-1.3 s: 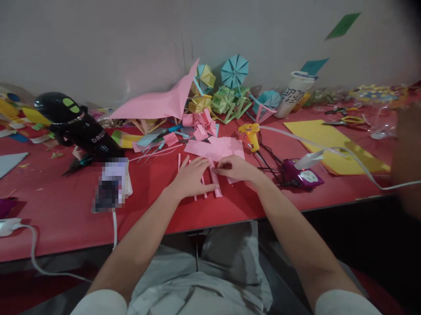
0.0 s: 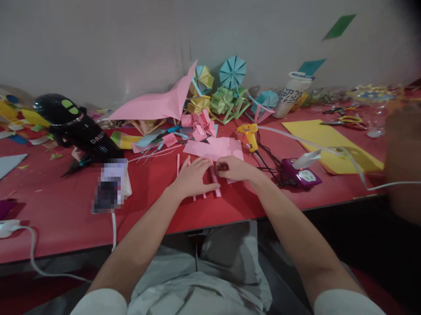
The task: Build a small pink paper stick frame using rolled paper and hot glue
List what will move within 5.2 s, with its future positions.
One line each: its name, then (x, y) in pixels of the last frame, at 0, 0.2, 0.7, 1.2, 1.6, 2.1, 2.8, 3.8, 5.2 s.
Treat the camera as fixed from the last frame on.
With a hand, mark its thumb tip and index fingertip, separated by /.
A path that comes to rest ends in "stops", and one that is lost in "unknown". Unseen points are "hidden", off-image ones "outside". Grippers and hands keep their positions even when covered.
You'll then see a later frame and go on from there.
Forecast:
right hand: (221, 174)/(217, 174) (222, 174)/(217, 172) (223, 171)/(221, 168) (222, 161)/(222, 160) (220, 158)/(215, 153) (215, 147)/(216, 147) (218, 138)/(218, 134) (211, 157)/(213, 158) (213, 156)/(214, 157)

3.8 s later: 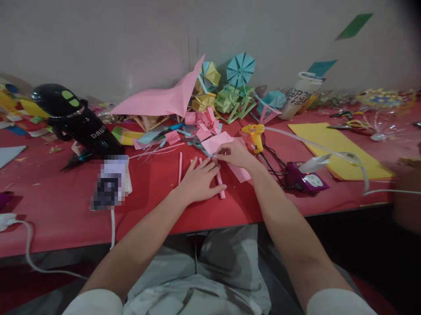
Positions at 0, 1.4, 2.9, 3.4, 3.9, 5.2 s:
thick rolled pink paper tube: (219, 179) (219, 179) (220, 179) (219, 177) (221, 179) (212, 166)
left hand: (227, 186)/(221, 167) (228, 191)/(221, 166) (228, 189)/(223, 165) (209, 168)/(214, 165) (198, 164)/(204, 163) (215, 159)/(215, 165)
right hand: (214, 157)/(216, 158) (216, 155)/(218, 156) (218, 153)/(218, 155) (217, 151)/(223, 156) (213, 163)/(222, 165) (216, 145)/(221, 154)

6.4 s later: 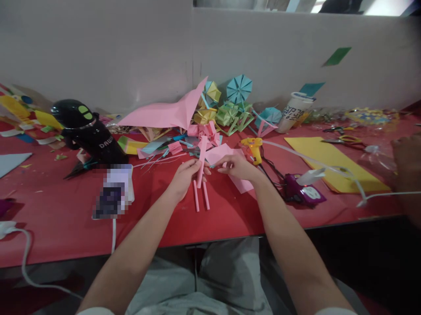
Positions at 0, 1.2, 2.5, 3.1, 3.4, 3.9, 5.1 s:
thick rolled pink paper tube: (201, 163) (203, 163) (203, 163) (205, 166) (205, 167) (207, 168) (171, 183)
left hand: (203, 161)/(208, 166) (202, 167)/(202, 169) (197, 169)/(198, 170) (203, 173)/(204, 172) (203, 171)/(203, 173) (204, 172)/(206, 175) (174, 164)/(171, 170)
right hand: (218, 170)/(214, 166) (215, 167)/(221, 167) (214, 165)/(211, 156) (212, 165)/(215, 162) (210, 167)/(213, 164) (208, 168)/(209, 167) (201, 157)/(209, 166)

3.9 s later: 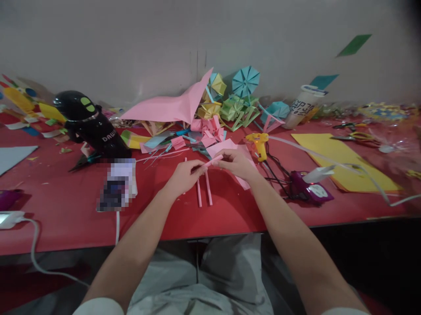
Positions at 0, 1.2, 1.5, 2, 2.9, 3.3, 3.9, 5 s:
thick rolled pink paper tube: (210, 164) (173, 178) stops
L-shaped pink paper offcut: (228, 147) (228, 147) (230, 163) (236, 180) stops
creased folded pink paper sheet: (196, 96) (196, 96) (196, 96) (196, 96) (192, 107) (191, 115) (213, 138) (209, 160)
left hand: (207, 168)/(209, 170) (176, 159)/(173, 165) unknown
right hand: (212, 163)/(213, 162) (204, 151)/(213, 161) (205, 144)/(210, 148) (230, 137)/(232, 142) (203, 132)/(205, 127) (220, 137)/(221, 135) (244, 137)/(245, 135) (226, 154)/(224, 154)

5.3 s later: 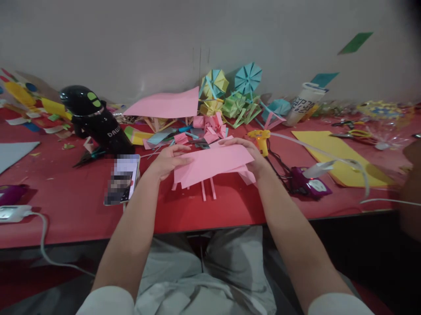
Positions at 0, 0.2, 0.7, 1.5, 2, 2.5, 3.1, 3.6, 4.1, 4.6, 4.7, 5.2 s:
creased folded pink paper sheet: (213, 164) (211, 153) (205, 147) (212, 148) (207, 158) (209, 151) (214, 142) (215, 141) (214, 141) (211, 141) (212, 141) (218, 139)
left hand: (194, 159)/(190, 151) (190, 153)/(185, 146) (185, 144)/(180, 143) (199, 154)/(194, 147) (202, 155)/(199, 151) (201, 156)/(199, 150) (208, 162)/(199, 146) (192, 158)/(197, 140) (191, 155)/(195, 143) (185, 153)/(192, 146) (186, 154)/(193, 145) (205, 174)/(208, 145)
right hand: (231, 148)/(226, 146) (239, 131)/(229, 134) (232, 135)/(228, 139) (219, 147)/(221, 143) (213, 156)/(212, 144) (213, 153)/(213, 146) (218, 147)/(219, 143) (218, 146)/(222, 141) (216, 148)/(219, 144) (216, 148)/(219, 145) (217, 147)/(219, 144) (223, 144)/(222, 137)

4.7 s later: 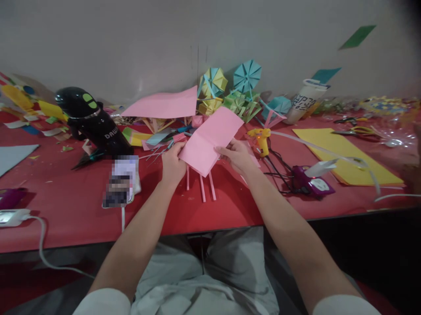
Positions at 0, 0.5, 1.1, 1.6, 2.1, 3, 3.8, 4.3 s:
creased folded pink paper sheet: (211, 141) (217, 139) (206, 163) (208, 155) (207, 157) (206, 156) (205, 150) (225, 127)
left hand: (185, 155)/(192, 145) (204, 174)/(207, 145) (201, 154)/(195, 148) (202, 156)/(197, 149) (200, 153)/(195, 150) (197, 153)/(192, 148) (194, 148)/(190, 144) (174, 128)/(174, 108)
right hand: (216, 147)/(218, 144) (223, 144)/(221, 137) (209, 158)/(207, 153) (212, 152)/(214, 154) (211, 153)/(210, 150) (213, 151)/(212, 149) (216, 149)/(217, 151) (235, 133)/(236, 133)

